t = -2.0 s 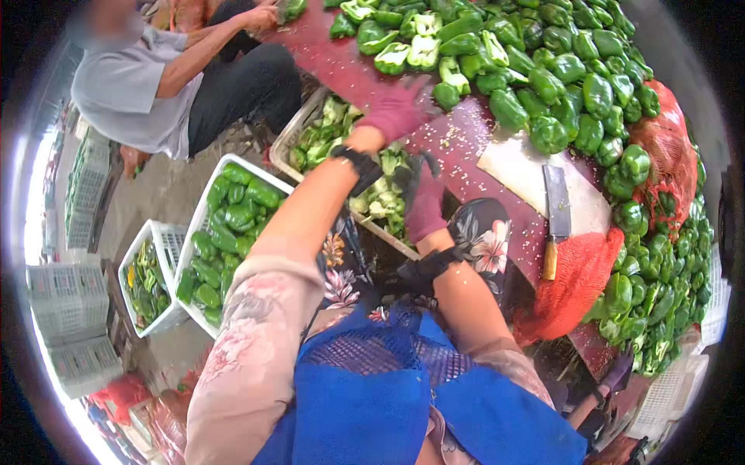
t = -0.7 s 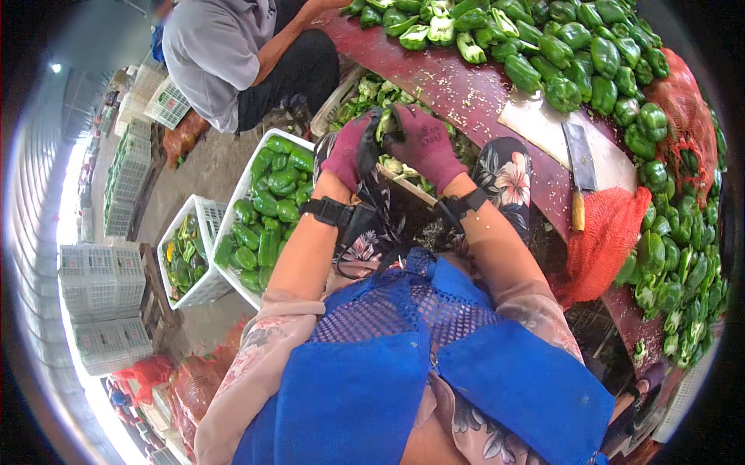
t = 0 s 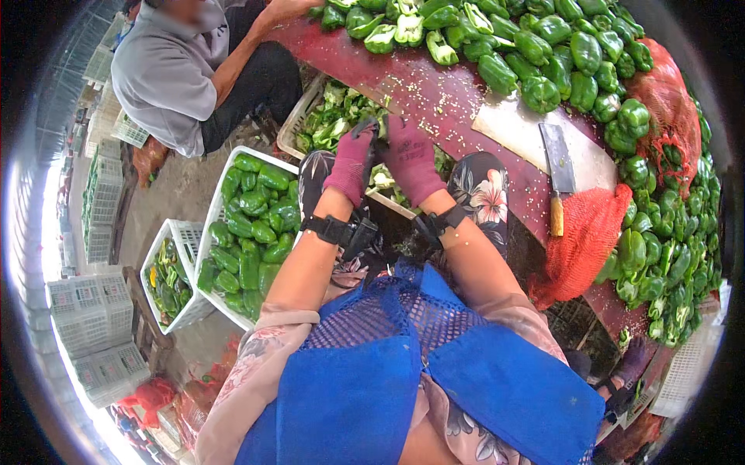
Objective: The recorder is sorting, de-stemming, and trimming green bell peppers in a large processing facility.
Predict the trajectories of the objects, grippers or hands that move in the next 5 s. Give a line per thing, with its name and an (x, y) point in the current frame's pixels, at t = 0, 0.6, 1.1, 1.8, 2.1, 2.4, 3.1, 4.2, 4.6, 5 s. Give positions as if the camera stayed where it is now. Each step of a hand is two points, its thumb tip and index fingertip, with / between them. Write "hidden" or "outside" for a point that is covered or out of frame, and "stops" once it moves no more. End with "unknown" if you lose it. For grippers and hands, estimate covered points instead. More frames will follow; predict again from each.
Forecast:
small green pepper half: (380, 126) (385, 122) (220, 210) (227, 212) (227, 232) (221, 235) hidden hidden hidden hidden
narrow green pepper half: (441, 48) (441, 48) (441, 48) (441, 48) (441, 48) (439, 54) (342, 94) (331, 108) (264, 184) hidden
left hand: (371, 126)/(381, 125) (388, 143)/(402, 119) (225, 205)/(213, 202) (227, 216)/(219, 215) (232, 237)/(225, 231) (231, 238)/(220, 231) (330, 91)/(323, 79) (329, 124)/(323, 102) (265, 192)/(258, 171) (221, 245)/(210, 228)
right hand: (384, 145)/(392, 122) (396, 134)/(408, 111) (406, 128)/(412, 114) (475, 57)/(477, 46) (453, 70)/(445, 42) (452, 72)/(442, 43) (374, 97)/(365, 66) (379, 129)/(388, 101) (391, 122)/(396, 103) (391, 120)/(397, 95)

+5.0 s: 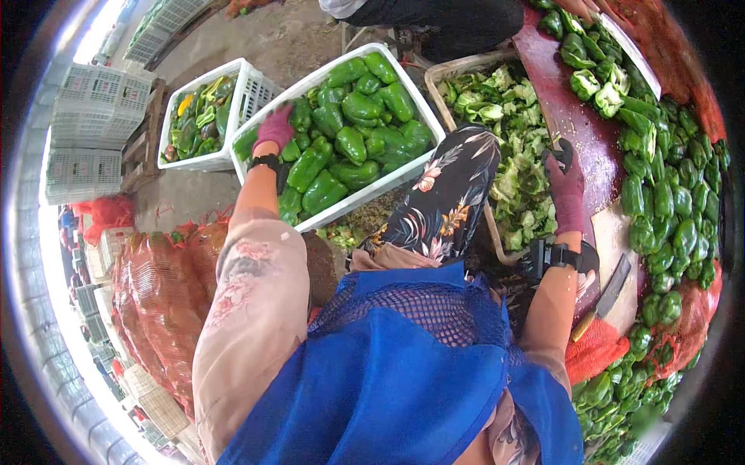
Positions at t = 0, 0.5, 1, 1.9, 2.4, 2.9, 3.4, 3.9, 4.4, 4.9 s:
blocky green pepper half: (609, 100) (609, 100) (609, 100) (612, 150) (573, 147) (554, 146) (552, 141) (543, 129) (325, 112) (273, 119)
left hand: (288, 121)/(289, 97) (285, 118)/(275, 112) (285, 125)/(271, 117) (526, 118)/(531, 86) (556, 136)/(558, 117) (539, 151)/(539, 128) (537, 147)/(537, 121) (525, 139)/(529, 107) (322, 129)/(311, 98) (283, 129)/(264, 110)
right hand: (547, 155)/(564, 140) (558, 163)/(575, 148) (594, 133)/(610, 107) (586, 178)/(605, 158) (557, 159)/(588, 143) (551, 167)/(567, 155) (551, 153)/(556, 139) (556, 157)/(562, 142) (575, 150)/(568, 142) (575, 160)/(572, 152)

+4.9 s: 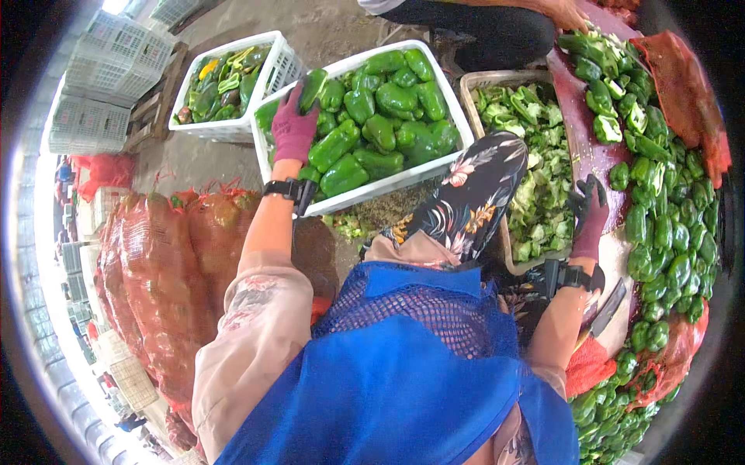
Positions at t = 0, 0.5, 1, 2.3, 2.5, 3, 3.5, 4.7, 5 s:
blocky green pepper half: (311, 90) (337, 80) (355, 74) hidden hidden hidden hidden hidden hidden
long green pepper half: (636, 223) (636, 223) (639, 228) (579, 159) (570, 171) (565, 170) (562, 149) (555, 138) (452, 97)
pale pepper core scrap: hidden hidden hidden hidden hidden hidden (598, 188) (591, 173) (591, 173)
left hand: (318, 103)/(302, 80) (347, 95)/(364, 73) (333, 79)/(350, 69) (577, 165)/(584, 143) (566, 184)/(576, 156) (571, 188)/(576, 168) (556, 165)/(571, 152) (550, 175)/(561, 134) (455, 123)/(451, 77)
right hand: (592, 182)/(589, 175) (591, 194)/(589, 189) (636, 238)/(651, 237) (575, 182)/(601, 174) (558, 180)/(600, 176) (566, 183)/(582, 177) (560, 190)/(588, 188) (547, 201)/(561, 182) (595, 196)/(587, 190)

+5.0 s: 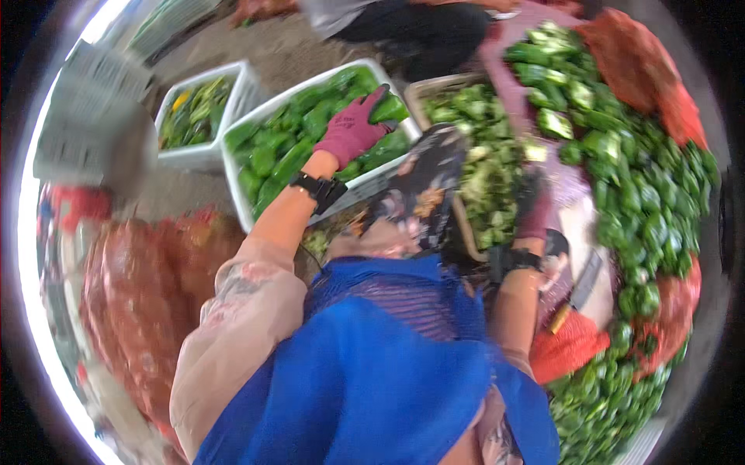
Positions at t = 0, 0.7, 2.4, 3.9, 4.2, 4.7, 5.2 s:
long green pepper half: (388, 107) (235, 139) (242, 136) stops
rounded green pepper half: (554, 123) (554, 123) (554, 123) (554, 123) (554, 123) (540, 121) (541, 133)
pale pepper core scrap: (534, 151) (534, 151) (534, 151) (534, 151) (508, 144) hidden hidden
left hand: (390, 127)/(382, 88) (221, 149)/(201, 141) (249, 163)/(233, 151) (329, 123)/(325, 101) (370, 142)/(373, 119) (416, 144)/(426, 122) (428, 112)/(431, 90)
right hand: (541, 172)/(532, 170) (539, 176)/(534, 172) (537, 179)/(532, 176) (528, 158)/(538, 136) (500, 156)/(513, 140) (531, 137)/(554, 119) (531, 138)/(544, 133)

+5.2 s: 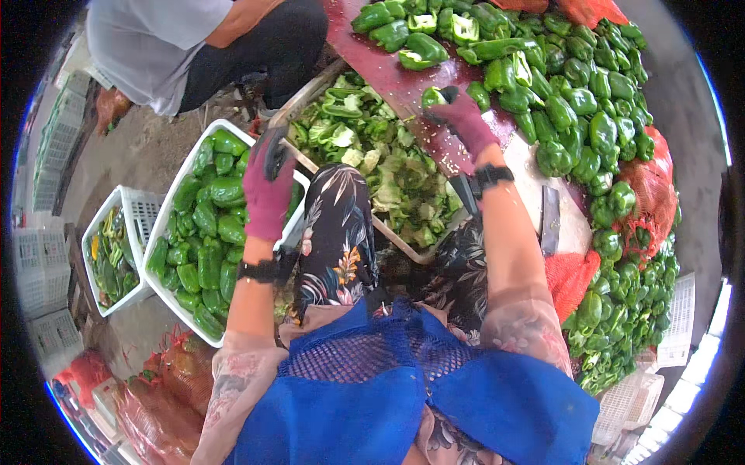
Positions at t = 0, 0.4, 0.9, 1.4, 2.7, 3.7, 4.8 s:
rounded green pepper half: (434, 100) (391, 157) (389, 152) hidden hidden hidden hidden
large green pepper half: (425, 49) (425, 49) (425, 49) (425, 49) (425, 49) (419, 65) (413, 126)
short green pepper half: hidden hidden hidden hidden (421, 61) (446, 89) (438, 90)
left hand: (292, 160)/(282, 133) (405, 120)/(421, 128) (375, 119)/(377, 114) (400, 135)/(402, 106) (280, 124)/(258, 95) (405, 57)/(409, 49) (408, 143)/(399, 123)
right hand: (425, 110)/(438, 94) (400, 174)/(407, 129) (399, 155)/(422, 136) (401, 152)/(400, 133) (440, 132)/(443, 122) (458, 128)/(464, 117) (409, 141)/(432, 128)

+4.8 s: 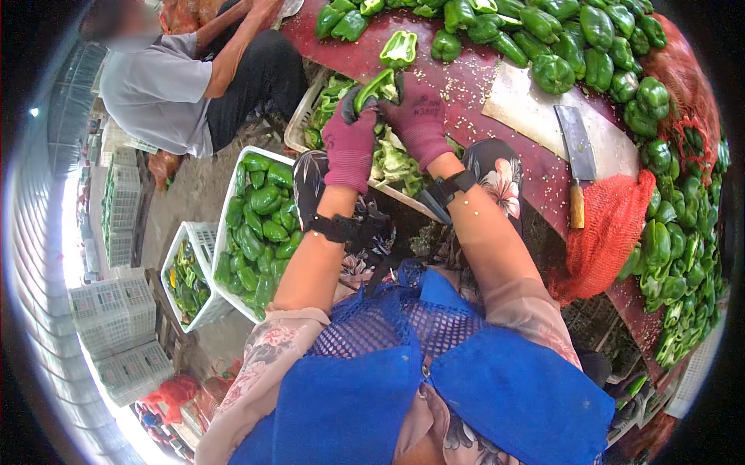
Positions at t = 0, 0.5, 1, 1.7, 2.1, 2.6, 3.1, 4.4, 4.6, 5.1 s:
large green pepper half: (375, 90) (335, 98) (318, 108) (249, 203) hidden hidden hidden hidden hidden hidden
short green pepper half: (398, 48) (398, 48) (398, 48) (398, 48) (398, 48) (385, 54) (372, 103) (386, 105) (325, 97) (243, 234)
left hand: (372, 105)/(363, 92) (320, 105)/(322, 98) (311, 133)/(305, 103) (256, 219)/(246, 197) (348, 77)/(328, 50) (382, 62)/(378, 58) (377, 121)/(368, 87) (362, 146)/(374, 106) (332, 131)/(336, 89) (250, 248)/(241, 223)
right hand: (384, 104)/(402, 85) (389, 122)/(397, 101) (397, 109)/(403, 90) (409, 106)/(416, 86) (413, 93)/(422, 75) (415, 89)/(413, 85) (377, 106)/(390, 73) (390, 115)/(398, 93) (401, 105)/(409, 86) (403, 95)/(407, 83)

